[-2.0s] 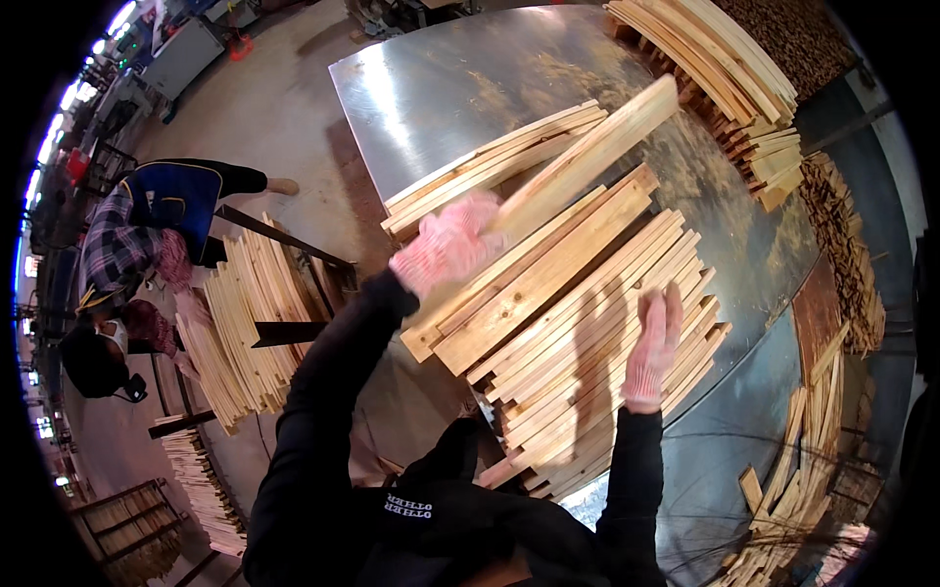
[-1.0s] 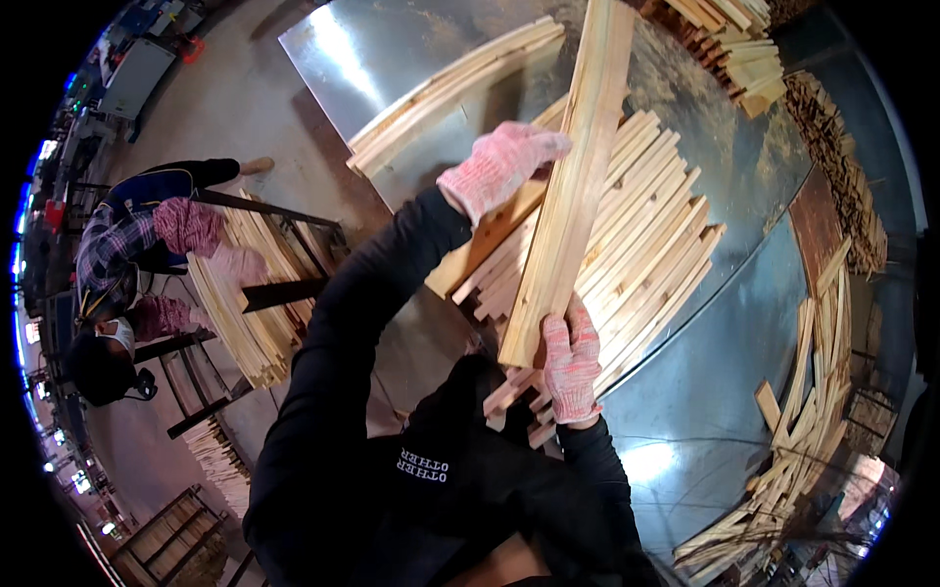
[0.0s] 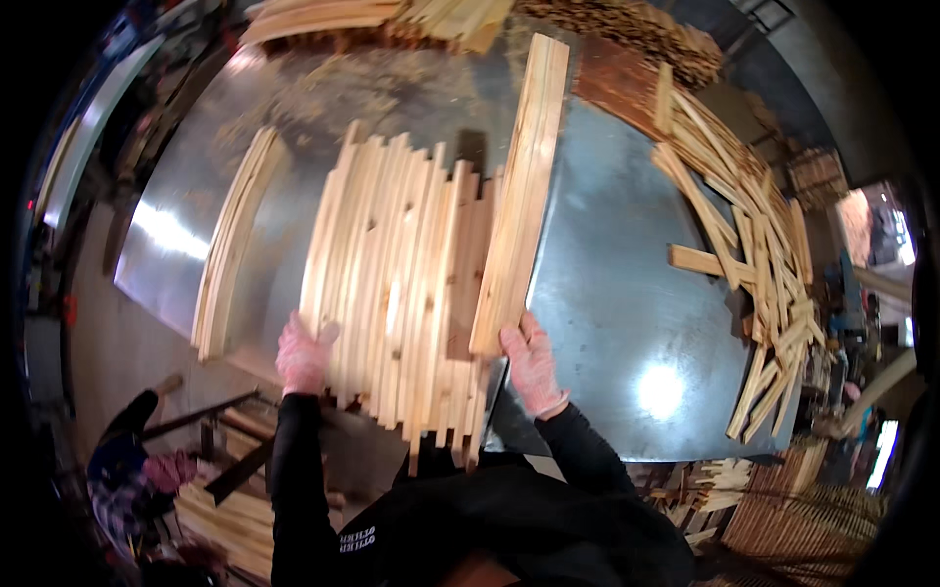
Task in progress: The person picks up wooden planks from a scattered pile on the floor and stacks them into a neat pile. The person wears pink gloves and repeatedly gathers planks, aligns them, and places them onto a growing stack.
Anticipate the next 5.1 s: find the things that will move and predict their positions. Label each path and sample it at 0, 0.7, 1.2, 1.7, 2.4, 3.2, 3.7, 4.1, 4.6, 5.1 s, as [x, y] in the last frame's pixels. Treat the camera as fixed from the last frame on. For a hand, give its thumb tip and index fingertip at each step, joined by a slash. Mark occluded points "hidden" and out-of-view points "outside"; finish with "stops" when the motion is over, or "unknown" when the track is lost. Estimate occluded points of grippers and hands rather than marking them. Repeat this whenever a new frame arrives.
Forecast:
wide pale wooden plank: [521, 191] [487, 301] [493, 319] [493, 319] hidden hidden hidden hidden hidden hidden
bundle of wooden planks: [235, 235] [235, 235] [236, 213] [278, 242] [266, 271] [214, 252] stops
smooth wooden plank: hidden hidden hidden hidden hidden [382, 298] [295, 352] [250, 285] hidden hidden
left hand: [334, 328]/[292, 312] [314, 321]/[295, 310] [236, 290]/[207, 280] [274, 344]/[237, 326] [320, 340]/[280, 319] [303, 425]/[321, 419] [229, 487]/[234, 445] [256, 310]/[240, 296] [200, 307]/[171, 275] [469, 340]/[457, 302]
right hand: [509, 325]/[510, 301] [493, 347]/[503, 332] [483, 364]/[502, 348] [461, 364]/[486, 339] [571, 362]/[578, 341] [358, 149]/[358, 134] [402, 182]/[393, 148] [382, 347]/[397, 316] [402, 342]/[408, 317] [699, 306]/[721, 299]

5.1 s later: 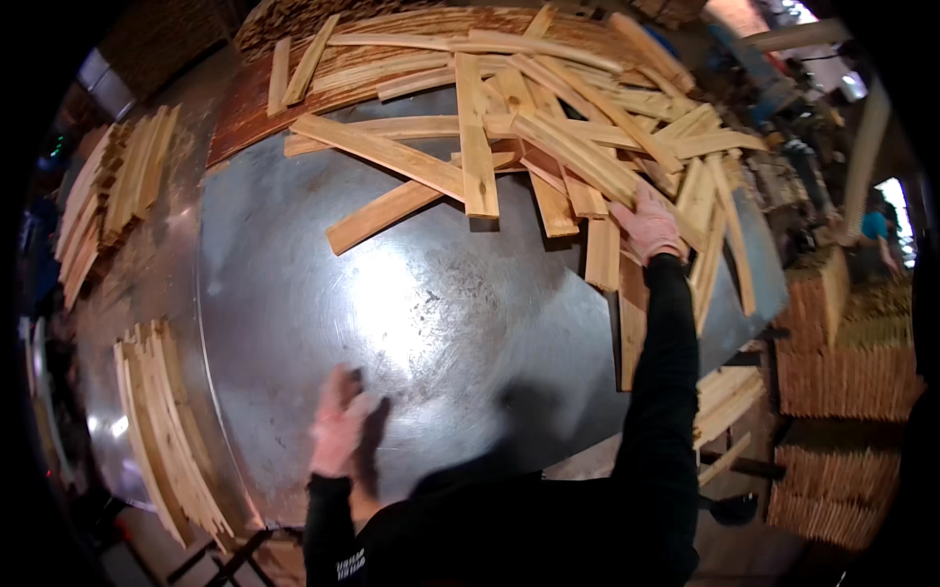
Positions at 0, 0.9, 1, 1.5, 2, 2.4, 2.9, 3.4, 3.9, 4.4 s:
wooden plank with small knot: [595, 158] [501, 120] [466, 158] [390, 329] [387, 329] [386, 330] [370, 343] [357, 370] [258, 401] [264, 413]
pale wooden plank: [474, 135] [459, 133] [459, 141] [447, 244] [448, 239] [391, 325] [373, 343] [363, 369] [265, 399] [270, 410]
tan wooden plank: [382, 151] [368, 142] [378, 155] [404, 250] [404, 250] [390, 264] [393, 308] [372, 361] [272, 397] [273, 398]
wooden plank with pointed end: hidden hidden hidden [535, 207] [535, 207] [535, 207] [535, 207] [535, 207] [457, 219] [294, 82]
left hand: [360, 399]/[337, 368] [444, 174]/[373, 181] [449, 195]/[380, 199] [461, 351]/[444, 325] [407, 374]/[410, 366] [434, 369]/[431, 360] [411, 378]/[412, 371] [405, 392]/[400, 387] [321, 467]/[277, 466] [324, 473]/[273, 475]
right hand: [614, 213]/[637, 188] [578, 161]/[593, 138] [560, 192]/[575, 160] [515, 338]/[507, 309] [490, 294]/[499, 256] [440, 340]/[447, 291] [439, 371]/[450, 334] [450, 353]/[466, 311] [500, 346]/[534, 295] [317, 135]/[349, 99]

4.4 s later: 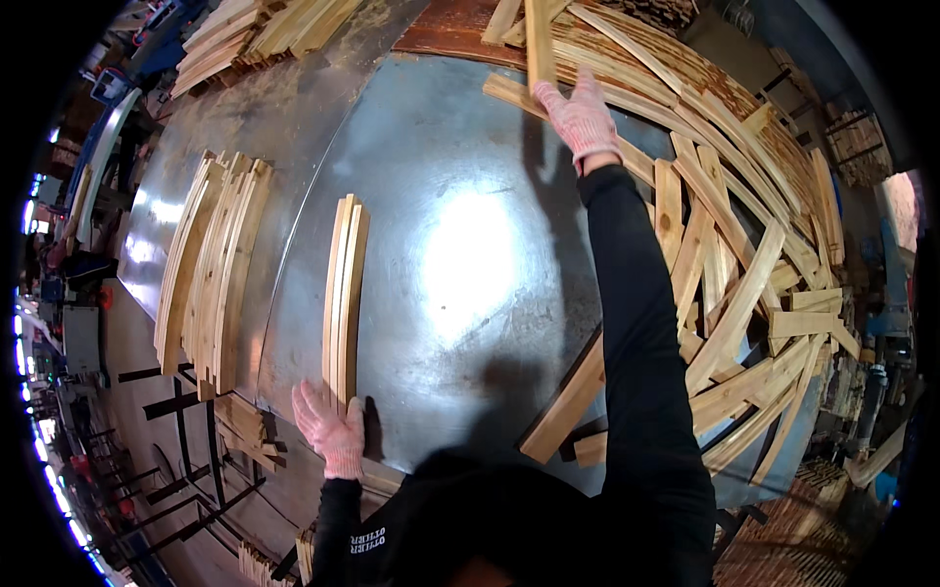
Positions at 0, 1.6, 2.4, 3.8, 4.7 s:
wooden plank with pointed end: [539, 37] hidden hidden [478, 17] [478, 17]
tan wooden plank: hidden [477, 303] [459, 280] [354, 308] [352, 339]
knotty wooden plank: hidden [531, 320] [505, 314] [361, 295] [358, 339]
pinkish wooden plank: [737, 305] [737, 305] [721, 345] [461, 335] [365, 338]
left hand: [351, 405]/[302, 385] [513, 375]/[513, 362] [486, 388]/[445, 356] [345, 416]/[327, 378] [361, 401]/[322, 352]
right hand: [534, 103]/[578, 86] [589, 342]/[624, 305] [732, 328]/[773, 277] [455, 313]/[448, 324] [439, 338]/[471, 323]

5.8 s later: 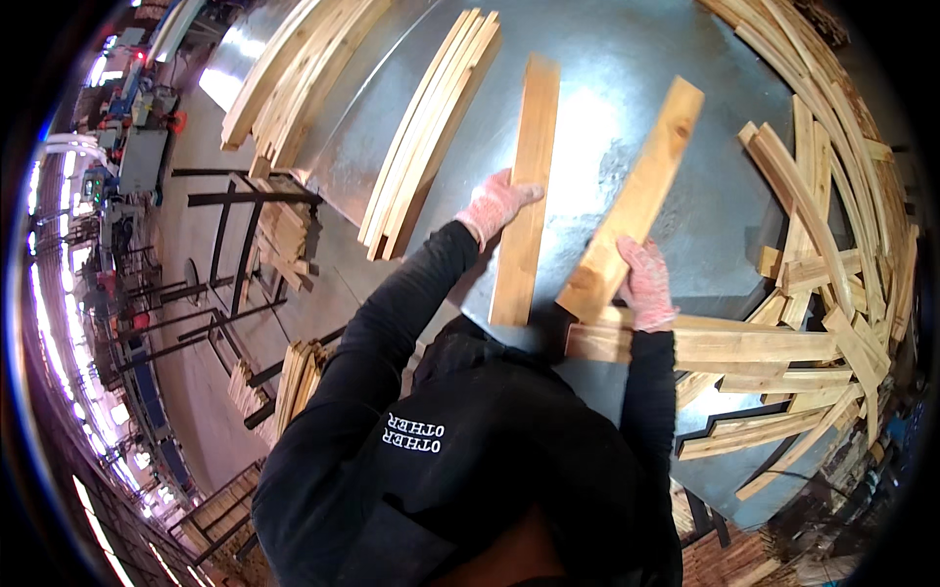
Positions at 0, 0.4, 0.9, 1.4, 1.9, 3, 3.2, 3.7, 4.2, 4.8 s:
orange-tan wooden plank: [526, 191] [525, 172] [535, 125] outside hidden hidden hidden hidden hidden hidden
wooden plank with dark knot: [634, 198] [624, 196] [637, 190] [621, 146] [491, 126] [484, 137] stops
pale wooden plank: hidden hidden hidden hidden hidden [676, 157] [599, 172] [534, 177] [535, 180] [588, 89]
streaked wooden plank: [705, 345] [705, 345] [705, 345] hidden hidden [691, 359] [686, 331] [660, 224] [561, 186] [605, 96]
curved wooden plank: hidden hidden hidden hidden hidden [688, 331] [674, 341] [681, 223] [656, 224] [676, 208]
left hand: [545, 189]/[528, 181] [520, 222]/[556, 236] [503, 241]/[514, 239] [397, 58]/[384, 60] [503, 89]/[523, 62] [662, 241]/[658, 225] [592, 172]/[591, 165] [529, 165]/[556, 185] [549, 205]/[563, 197] [570, 223]/[564, 240]
right hand: [628, 244]/[632, 223] [629, 247]/[596, 221] [653, 240]/[608, 220] [617, 209]/[585, 203] [461, 214]/[474, 207] [687, 374]/[710, 306] [694, 350]/[704, 302] [676, 219]/[660, 215] [655, 206]/[660, 208] [571, 194]/[580, 178]

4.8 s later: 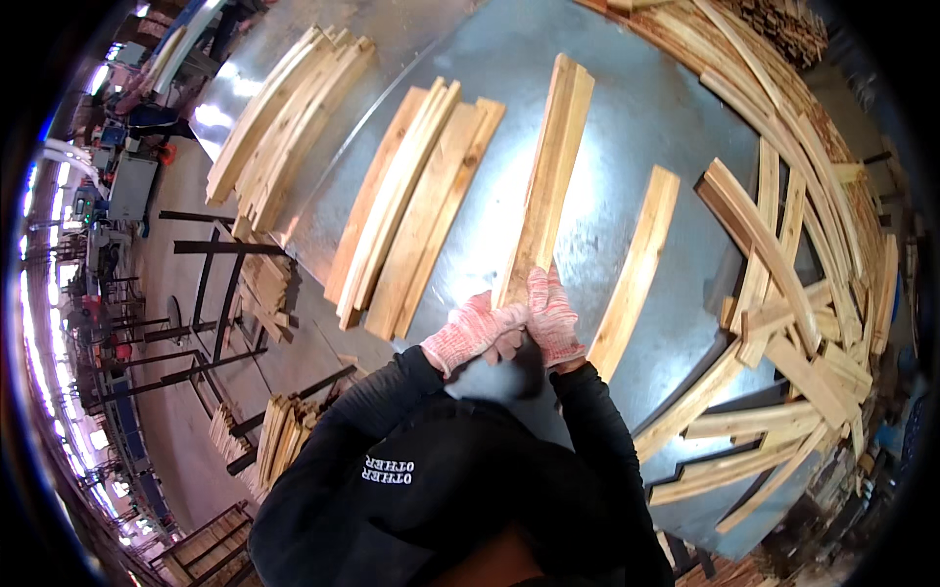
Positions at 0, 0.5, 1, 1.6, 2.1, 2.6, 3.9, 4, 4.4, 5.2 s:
wooden plank with dark knot: [448, 213] [448, 213] [466, 188] [415, 197] hidden hidden hidden hidden hidden hidden
pale wooden plank: [540, 176] [410, 34] [320, 104] hidden hidden hidden hidden hidden hidden hidden
streaked wooden plank: [558, 179] [419, 37] [328, 109] hidden hidden hidden hidden hidden hidden hidden
curved wooden plank: [636, 271] [636, 271] [636, 271] [636, 271] [521, 226] [408, 197] [407, 218] [407, 218] [407, 218] hidden
reddish wooden plank: hidden hidden hidden [702, 162] [702, 162] [702, 162] [560, 237] [564, 242] [534, 244] [394, 219]
pale wooden plank: hidden hidden hidden [765, 206] [765, 206] [766, 224] [554, 238] [560, 241] [521, 238] [424, 211]
broad wooden plank: hidden hidden hidden hidden hidden [758, 225] [758, 225] [717, 203] [648, 260] [529, 251]
tan wooden plank: hidden hidden hidden hidden hidden hidden [744, 233] [744, 233] [744, 233] [442, 216]
left hand: [525, 304]/[521, 317] [381, 108]/[364, 103] [398, 143]/[379, 114] [400, 257]/[365, 200] [394, 245]/[362, 195] [376, 276]/[359, 232] [571, 253]/[556, 240] [573, 258]/[559, 243] [531, 264]/[516, 245] [401, 226]/[386, 170]
right hand: [529, 271]/[540, 252] [523, 254]/[540, 230] [417, 228]/[460, 204] [426, 225]/[463, 207] [491, 249]/[523, 247] [747, 228]/[774, 199] [646, 245]/[682, 231] [702, 231]/[734, 236] [662, 248]/[643, 242] [508, 243]/[509, 218]

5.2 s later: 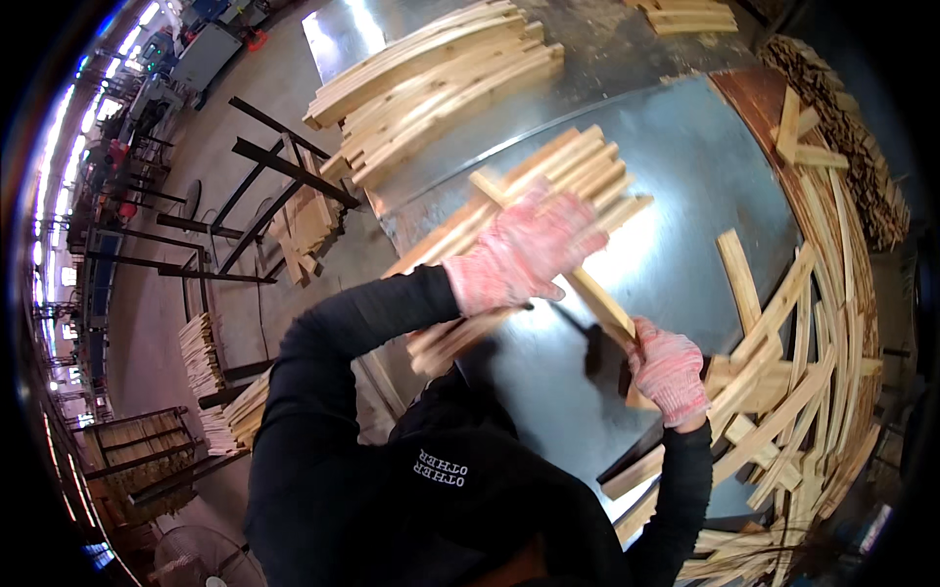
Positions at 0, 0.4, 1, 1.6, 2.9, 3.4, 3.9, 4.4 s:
pale wooden plank: [570, 269] [527, 231] [527, 231] hidden hidden hidden hidden hidden
broad wooden plank: [621, 337] [570, 308] [543, 258] [525, 243] [527, 254] stops
tan wooden plank: [573, 276] [420, 64] hidden hidden hidden hidden hidden hidden
knotty wooden plank: [740, 286] [740, 286] [760, 328] [675, 251] hidden hidden hidden hidden
yellowish wooden plank: hidden hidden hidden hidden [694, 462] [680, 388] [631, 322] [580, 304]
smooth tan wooden plank: hidden hidden [744, 463] [744, 463] [744, 463] [760, 427] [633, 350] [593, 315]
left hand: [559, 285]/[579, 225] [398, 91]/[394, 79] [509, 361]/[546, 333] [495, 324]/[509, 302] [647, 426]/[652, 402] [635, 429]/[625, 408] [586, 375]/[566, 360] [480, 303]/[497, 268]
right hand: [633, 343]/[641, 319] [691, 353]/[702, 355] [710, 394]/[749, 394] [692, 380]/[729, 348] [695, 459]/[689, 461] [722, 467]/[749, 473] [631, 366]/[618, 367] [550, 331]/[565, 337]

